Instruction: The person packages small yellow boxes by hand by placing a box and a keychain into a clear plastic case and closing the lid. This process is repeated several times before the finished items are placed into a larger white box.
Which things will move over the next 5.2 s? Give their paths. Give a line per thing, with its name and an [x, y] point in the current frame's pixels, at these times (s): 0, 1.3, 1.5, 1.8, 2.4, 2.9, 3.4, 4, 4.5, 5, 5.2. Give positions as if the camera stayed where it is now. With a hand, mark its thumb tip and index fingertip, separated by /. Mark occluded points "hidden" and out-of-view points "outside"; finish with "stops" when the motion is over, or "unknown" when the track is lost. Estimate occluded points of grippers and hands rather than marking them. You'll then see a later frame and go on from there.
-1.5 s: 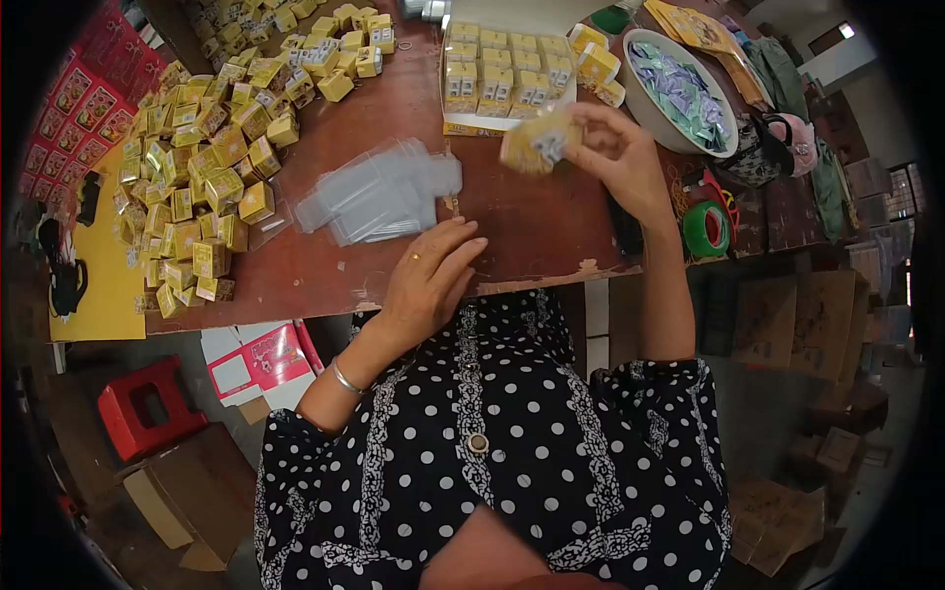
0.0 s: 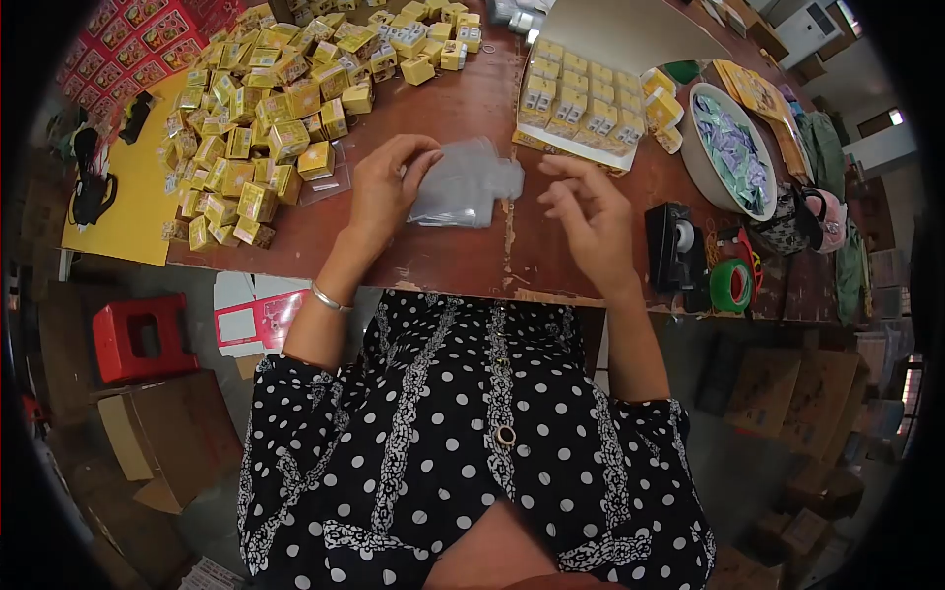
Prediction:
clear plastic case: [450, 180] [445, 255] [403, 255] [381, 253] [411, 257] [469, 256] [478, 257] [481, 256] [486, 267] stops
small yellow printed box: [316, 161] [316, 161] [316, 161] [317, 162] [486, 154] [547, 188] [506, 205] [492, 230] [492, 250] [493, 255] [491, 258]
left hand: [437, 160]/[433, 147] [448, 246]/[441, 212] [392, 251]/[412, 211] [381, 258]/[389, 213] [414, 247]/[397, 211] [472, 258]/[454, 223] [484, 260]/[467, 216] [481, 252]/[470, 201] [481, 255]/[471, 211] [490, 271]/[484, 224] [484, 268]/[483, 229]
right hand: [557, 187]/[548, 160] [512, 166]/[489, 164] [397, 147]/[395, 140] [321, 169]/[314, 135] [498, 153]/[471, 123] [564, 202]/[558, 166] [528, 226]/[525, 195] [499, 252]/[499, 206] [504, 250]/[514, 231] [499, 232]/[500, 230] [499, 232]/[499, 240]

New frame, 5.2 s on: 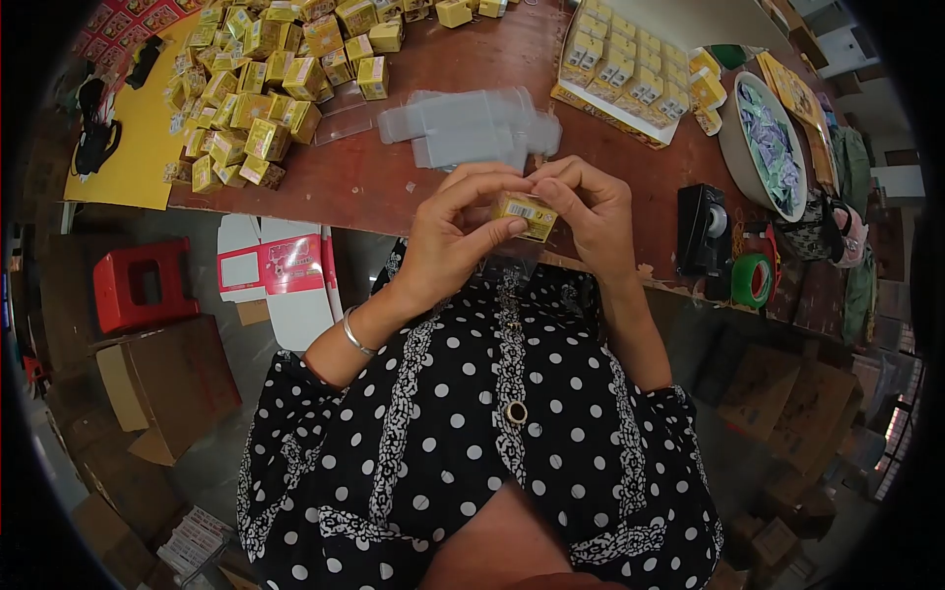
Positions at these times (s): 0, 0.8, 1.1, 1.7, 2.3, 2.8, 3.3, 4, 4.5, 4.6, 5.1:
clear plastic case: [518, 232] [477, 199] [447, 188] [431, 161] [484, 189] [491, 194] [488, 189] [502, 189] [523, 204] [521, 205] [527, 236]
small yellow printed box: [526, 215] [453, 203] [436, 197] [426, 175] [478, 207] [486, 213] [483, 208] [497, 205] [521, 217] [519, 219] [524, 266]
yellow cube keychain: [492, 6] [492, 6] [493, 2] [527, 74] [583, 155] [616, 136] [628, 135] [597, 144] [553, 154] [545, 159] [528, 219]
left hand: [520, 225]/[523, 182] [457, 228]/[457, 133] [431, 215]/[444, 155] [394, 178]/[415, 133] [449, 198]/[476, 152] [464, 209]/[483, 159] [467, 211]/[477, 157] [498, 215]/[486, 162] [519, 236]/[510, 177] [519, 234]/[506, 172] [517, 260]/[512, 182]
right hand: [540, 188]/[538, 197] [479, 96]/[468, 71] [484, 3]/outside [533, 99]/[530, 50] [578, 177]/[594, 141] [625, 159]/[637, 130] [647, 160]/[636, 143] [611, 181]/[634, 132] [561, 184]/[586, 139] [554, 189]/[570, 146] [548, 244]/[560, 186]

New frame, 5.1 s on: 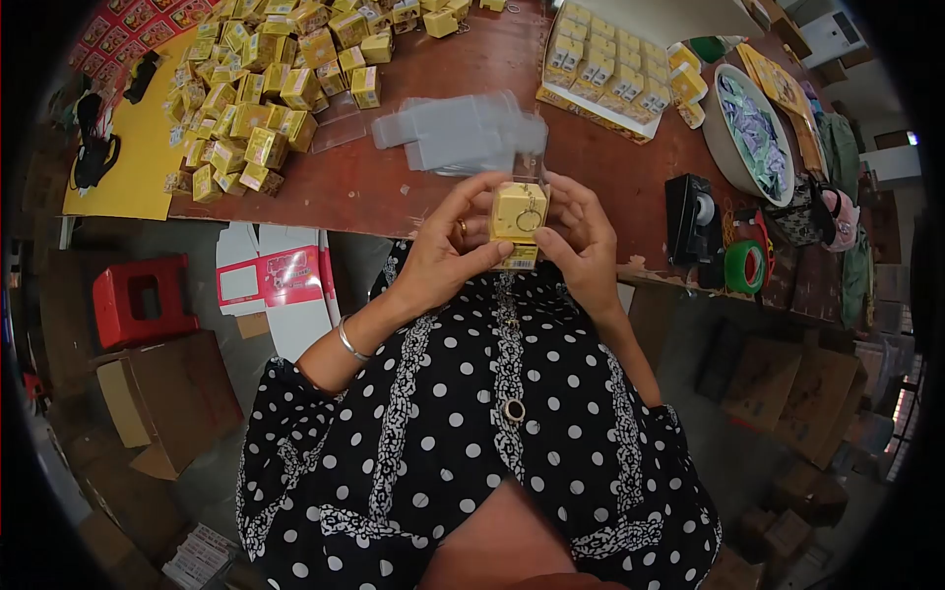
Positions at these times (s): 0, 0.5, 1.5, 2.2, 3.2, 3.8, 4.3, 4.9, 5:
clear plastic case: [517, 226] [521, 273] [518, 291] [526, 253] [561, 257] [590, 220] [582, 217] [583, 230] [590, 243]
small yellow printed box: [515, 254] [515, 294] [514, 306] [520, 280] [553, 283] [587, 247] [591, 249] [595, 252] [611, 246]
yellow cube keychain: [518, 211] [522, 260] [521, 281] [527, 244] [563, 247] [591, 213] [584, 212] [573, 217] [571, 242]
left hand: [509, 249]/[501, 175] [509, 254]/[512, 237] [509, 287]/[528, 261] [511, 253]/[523, 221] [546, 257]/[559, 230] [568, 240]/[581, 223] [568, 243]/[580, 227] [573, 240]/[575, 196] [575, 250]/[582, 199]
right hand: [538, 232]/[546, 178] [538, 272]/[546, 249] [539, 279]/[548, 268] [743, 244]/[740, 237] [705, 264]/[698, 267] [620, 252]/[614, 237] [592, 237]/[610, 211] [582, 268]/[608, 198] [605, 265]/[632, 198]

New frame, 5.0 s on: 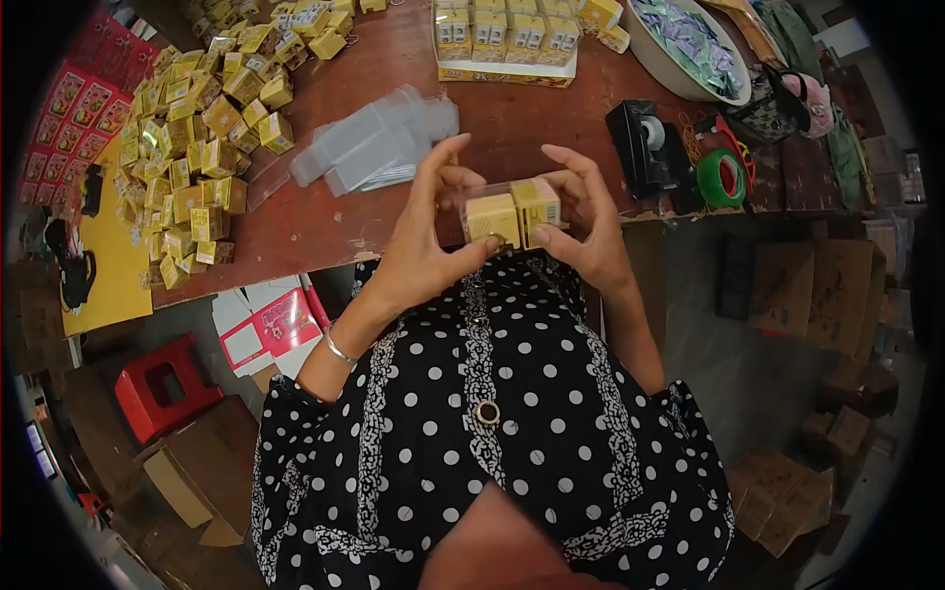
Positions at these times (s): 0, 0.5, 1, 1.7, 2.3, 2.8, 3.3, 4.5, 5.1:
clear plastic case: [511, 214] [524, 231] [519, 229] [523, 210] [520, 198] [523, 202] [530, 201] [473, 46] [453, 51]
small yellow printed box: [536, 209] [534, 225] [528, 222] [532, 203] [539, 191] [528, 196] [538, 219] [455, 42] hidden
yellow cube keychain: [490, 220] [506, 241] [502, 240] [504, 221] [498, 207] [508, 193] [517, 179] [484, 44] [452, 51]
left hand: [495, 228]/[485, 172] [519, 259]/[517, 207] [516, 257]/[511, 207] [523, 244]/[508, 189] [516, 226]/[501, 179] [528, 239]/[506, 191] [498, 220]/[516, 196] [441, 81]/[418, 36] [436, 75]/[432, 40]
right hand: [534, 232]/[549, 149] [677, 174]/[680, 173] [688, 174]/[681, 178] [692, 197]/[689, 195] [565, 213]/[565, 197] [541, 217]/[551, 179] [547, 110]/[509, 143] [481, 58]/[490, 20] [460, 62]/[451, 28]

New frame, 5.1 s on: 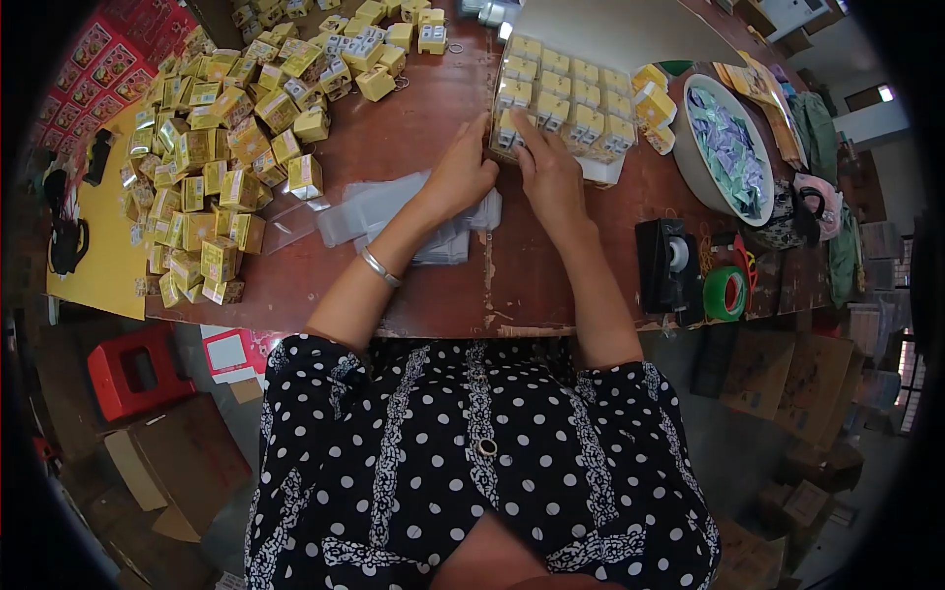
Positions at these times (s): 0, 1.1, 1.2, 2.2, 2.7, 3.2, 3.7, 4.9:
clear plastic case: hidden [459, 249] [477, 252] [487, 317] [370, 346] [362, 338] [435, 341] [436, 311]
small yellow printed box: [304, 177] [304, 177] [304, 177] [304, 177] [304, 177] [375, 194] [543, 262] [535, 266]
left hand: [488, 158]/[491, 116] [412, 215]/[418, 201] [432, 238]/[443, 223] [478, 349]/[472, 266] [365, 351]/[351, 309] [329, 332]/[343, 297] [421, 341]/[420, 301] [428, 320]/[418, 278]
right hand: [517, 151]/[517, 112] [492, 277]/[508, 250] [488, 279]/[503, 253] [509, 344]/[476, 287] [320, 188]/[315, 154] [381, 185]/[381, 160] [547, 236]/[572, 238] [549, 284]/[546, 220]

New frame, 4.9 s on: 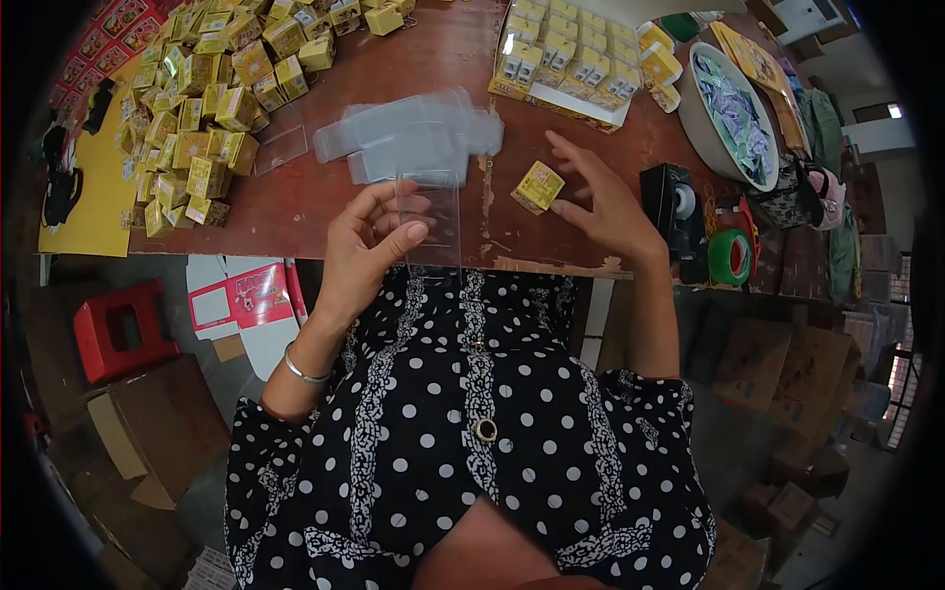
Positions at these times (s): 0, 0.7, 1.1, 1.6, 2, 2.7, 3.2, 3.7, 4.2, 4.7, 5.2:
clear plastic case: [428, 221] [449, 219] [457, 219] [463, 216] [473, 221] [468, 220] [458, 218] [411, 212] [340, 194] [356, 185] [444, 210]
small yellow printed box: [537, 187] [554, 160] [500, 165] [477, 191] [479, 201] [473, 205] [460, 203] [386, 217] [342, 212] [358, 207] [439, 231]
yellow cube keychain: [384, 19] [384, 19] [384, 19] [384, 19] [384, 19] [384, 19] [384, 19] [384, 19] [380, 21] [443, 89] [551, 180]
left hand: [419, 226]/[412, 188] [441, 237]/[425, 183] [465, 240]/[447, 178] [472, 225]/[451, 154] [472, 224]/[464, 176] [477, 232]/[453, 162] [459, 220]/[453, 178] [397, 234]/[396, 135] [334, 205]/[339, 160] [329, 202]/[345, 143] [435, 218]/[439, 170]
right hand: [552, 208]/[550, 141] [568, 177]/[569, 133] [530, 191]/[521, 146] [494, 198]/[492, 154] [492, 204]/[500, 165] [484, 190]/[490, 181] [481, 203]/[477, 170] [411, 112]/[399, 84] [374, 25]/[395, 0] [453, 116]/[444, 60] [554, 202]/[542, 160]

